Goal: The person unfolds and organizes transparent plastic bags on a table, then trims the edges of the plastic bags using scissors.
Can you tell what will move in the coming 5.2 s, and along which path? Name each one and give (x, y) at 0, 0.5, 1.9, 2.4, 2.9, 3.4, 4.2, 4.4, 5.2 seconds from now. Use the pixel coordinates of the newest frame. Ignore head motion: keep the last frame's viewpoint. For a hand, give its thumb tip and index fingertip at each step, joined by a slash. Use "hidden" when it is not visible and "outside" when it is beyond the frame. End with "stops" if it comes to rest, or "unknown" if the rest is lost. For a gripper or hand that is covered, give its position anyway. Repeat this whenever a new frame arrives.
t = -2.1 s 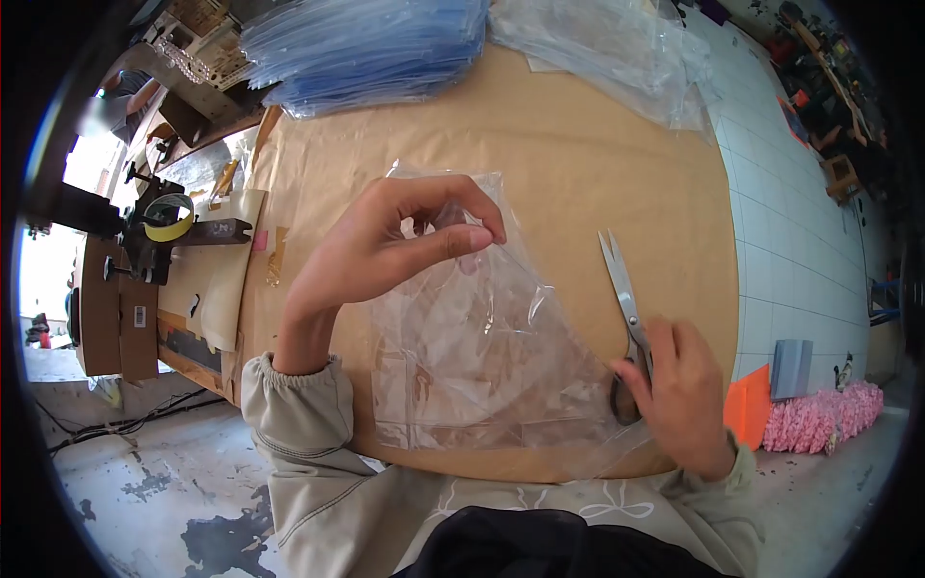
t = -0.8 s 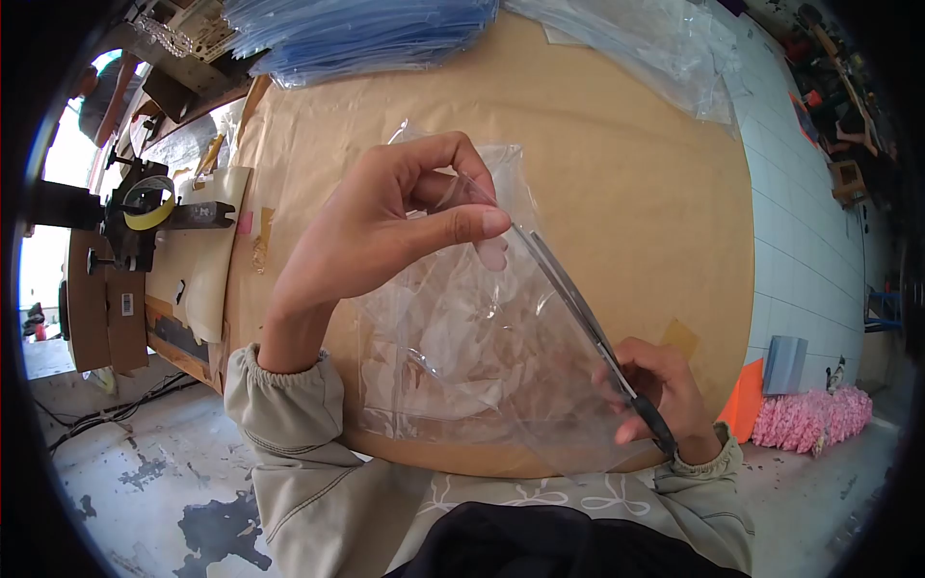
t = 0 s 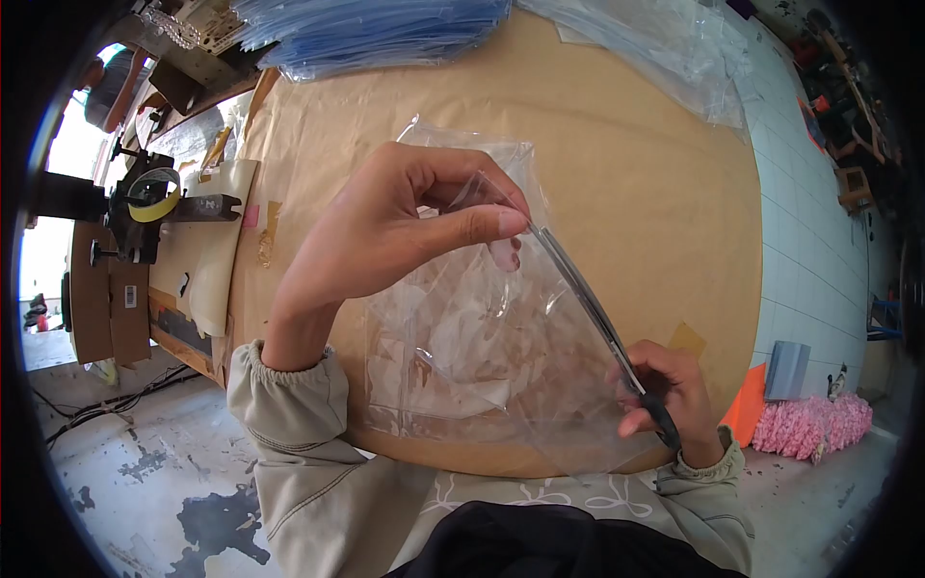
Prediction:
black-handled scissors: (611, 344) (614, 342) (631, 339) (633, 345) (627, 343) (616, 337) (622, 338) (615, 332) (611, 328)
transparent plastic bag: (484, 325) (481, 325) (477, 335) (475, 333) (474, 332) (481, 347) (478, 351) (483, 355) (491, 366)
left hand: (519, 228)/(512, 221) (515, 228)/(513, 226) (506, 225)/(503, 226) (490, 210)/(493, 212) (493, 212)/(493, 222) (529, 263)/(524, 262) (522, 264)/(520, 265) (528, 279)/(525, 274) (524, 293)/(514, 294)
right hand: (610, 440)/(609, 375) (608, 432)/(613, 372) (659, 437)/(639, 379) (635, 441)/(634, 378) (626, 438)/(629, 376) (606, 438)/(613, 374) (613, 444)/(617, 364) (612, 440)/(614, 362) (605, 422)/(613, 353)

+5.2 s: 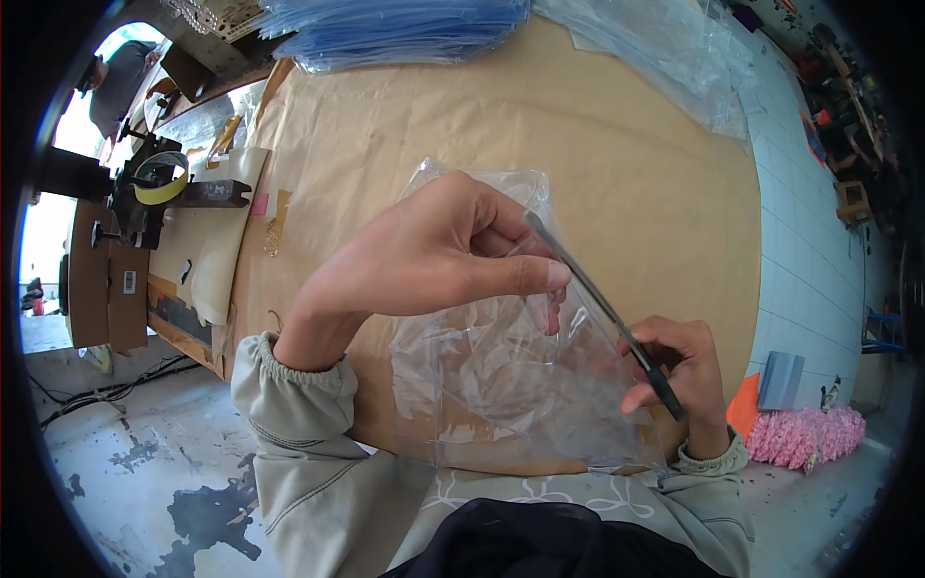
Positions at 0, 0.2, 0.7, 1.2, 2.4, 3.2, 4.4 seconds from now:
black-handled scissors: (619, 324) (682, 278) (682, 266) (674, 265) stops
transparent plastic bag: (509, 354) (512, 354) (503, 379) (449, 313) (549, 325) (610, 324) (589, 322)
left hand: (544, 283)/(532, 285) (556, 255)/(553, 266) (528, 188)/(503, 217) outside (417, 401)/(378, 323) (594, 425)/(507, 335) (499, 406)/(480, 335)
right hand: (612, 415)/(620, 348) (652, 319)/(681, 279) (676, 354)/(701, 295) (669, 340)/(668, 323) (731, 298)/(725, 289) (599, 396)/(564, 380) (633, 353)/(640, 363)

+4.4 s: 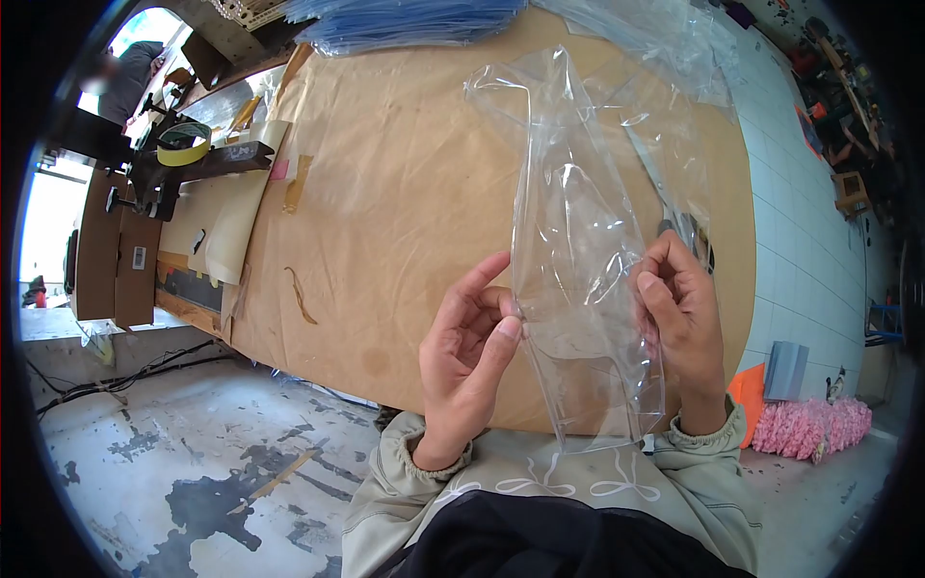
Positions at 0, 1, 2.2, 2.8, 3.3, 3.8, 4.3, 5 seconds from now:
transparent plastic bag: (596, 238) (566, 268) (570, 281) (564, 290) (557, 223) (535, 253) (487, 138) (467, 148)
left hand: (516, 324)/(495, 256) (424, 226)/(448, 235) (472, 303)/(469, 288) (434, 268)/(438, 266) (338, 162)/(342, 172) unknown
right hand: (640, 273)/(648, 284) (645, 337)/(658, 330) (672, 347)/(683, 339) (664, 362)/(672, 351) (623, 448)/(666, 395) (695, 429)/(632, 403) (608, 245)/(603, 240) (631, 266)/(631, 260)

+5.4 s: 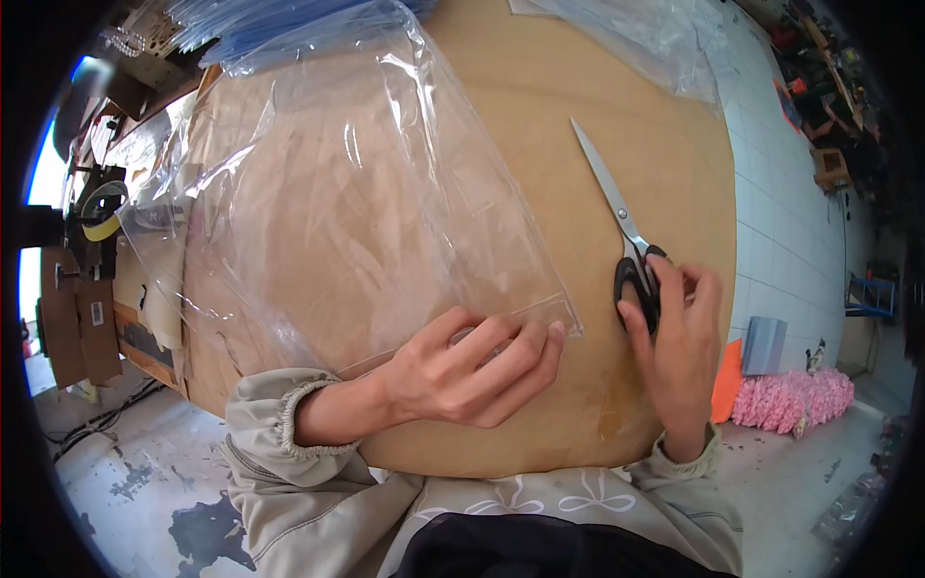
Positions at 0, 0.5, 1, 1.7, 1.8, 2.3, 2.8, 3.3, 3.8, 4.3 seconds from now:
black-handled scissors: (633, 238) (611, 268) (628, 287) (598, 397) (597, 393) (590, 378) (592, 378) (591, 374) (594, 367) (595, 364)
left hand: (512, 341)/(548, 328) (523, 349)/(558, 348) (523, 357)/(555, 363) (530, 356)/(560, 343) (533, 356)/(561, 342) (525, 353)/(554, 332) (525, 351)/(552, 327) (527, 347)/(551, 329) (521, 339)/(544, 319) (519, 333)/(546, 315)
right hand: (645, 301)/(661, 259) (634, 347)/(667, 290) (636, 368)/(655, 291) (579, 482)/(573, 420) (573, 480)/(572, 416) (556, 460)/(567, 408) (559, 458)/(570, 404) (560, 455)/(570, 404) (568, 452)/(580, 403) (570, 447)/(584, 398)

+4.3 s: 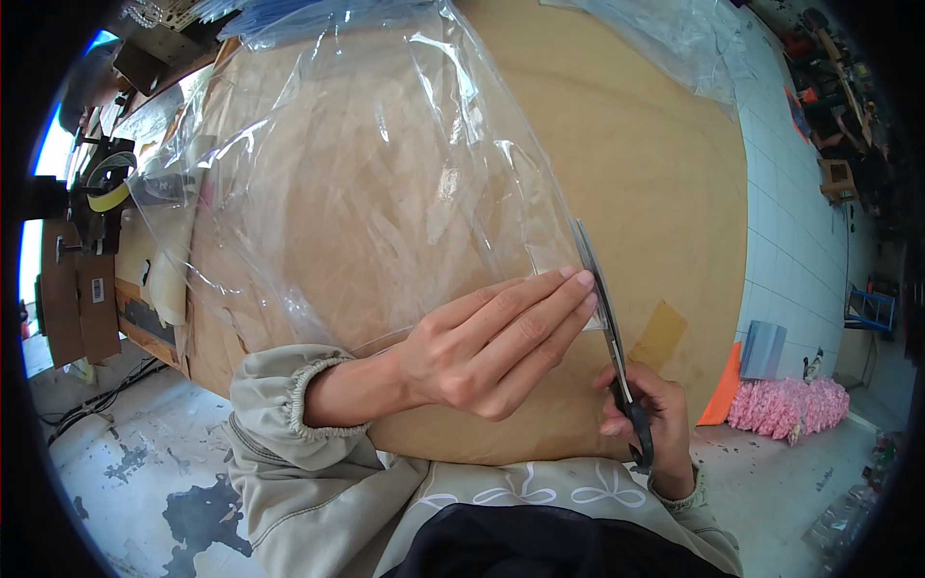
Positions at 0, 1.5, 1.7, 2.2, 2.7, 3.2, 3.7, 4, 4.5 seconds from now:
black-handled scissors: (613, 348) (607, 320) (606, 320) (661, 280) (646, 235) stops
transparent plastic bag: (373, 185) (366, 185) (363, 186) (363, 176) (364, 171) (397, 192) (409, 201) (405, 200) (415, 214)
left hand: (546, 311)/(574, 293) (535, 310)/(558, 285) (535, 309)/(558, 284) (518, 320)/(523, 311) (503, 360)/(484, 352) (529, 387)/(528, 379) (530, 401)/(529, 394) (532, 408)/(526, 399) (534, 426)/(544, 401)
right hand: (586, 431)/(599, 383) (580, 413)/(592, 358) (577, 410)/(590, 358) (635, 334)/(661, 290) (593, 307)/(581, 304) (630, 210)/(642, 203) outside unknown

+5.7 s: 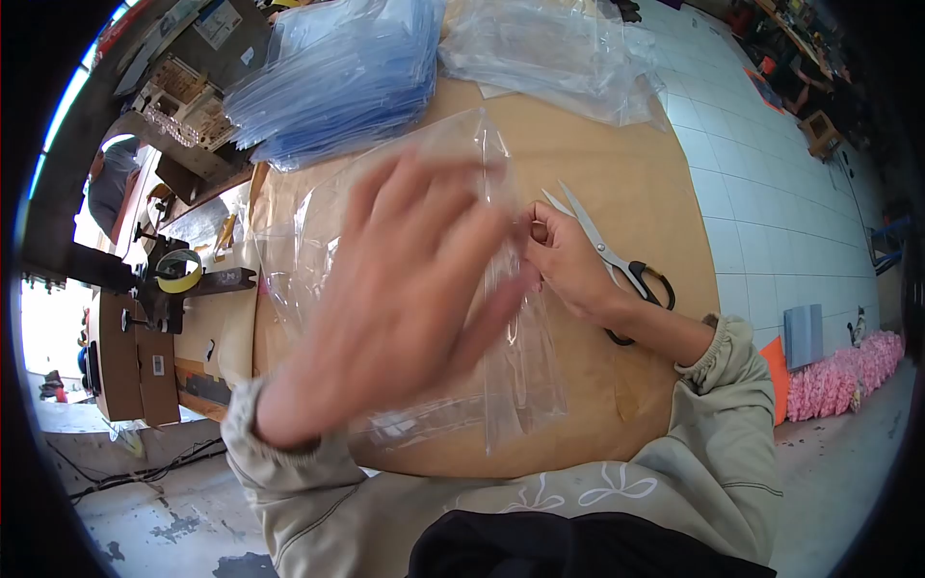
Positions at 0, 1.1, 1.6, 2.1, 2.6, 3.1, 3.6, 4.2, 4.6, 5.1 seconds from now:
black-handled scissors: (607, 256) (607, 256) (607, 256) (607, 256) (607, 256) (602, 256) (619, 253) (652, 254) (612, 252) (602, 346)
transparent plastic bag: (434, 289) (466, 310) (477, 304) (471, 302) (421, 276) (360, 279) (400, 273) (405, 267) stops
left hand: (542, 275)/(494, 246) (439, 190)/(463, 162) (493, 179)/(504, 168) (485, 151)/(483, 153) (370, 105)/(378, 99) (498, 341)/(489, 294) (512, 321)/(529, 292) (515, 315)/(531, 306) (522, 319)/(526, 322) (522, 312)/(536, 305)
right hand: (507, 233)/(514, 238) (522, 249)/(533, 248) (513, 190)/(519, 198) (525, 217)/(535, 215) (568, 221)/(581, 205) (624, 307)/(630, 265) (619, 298)/(600, 263) (570, 308)/(601, 262) (558, 294)/(572, 267) (560, 420)/(587, 367)

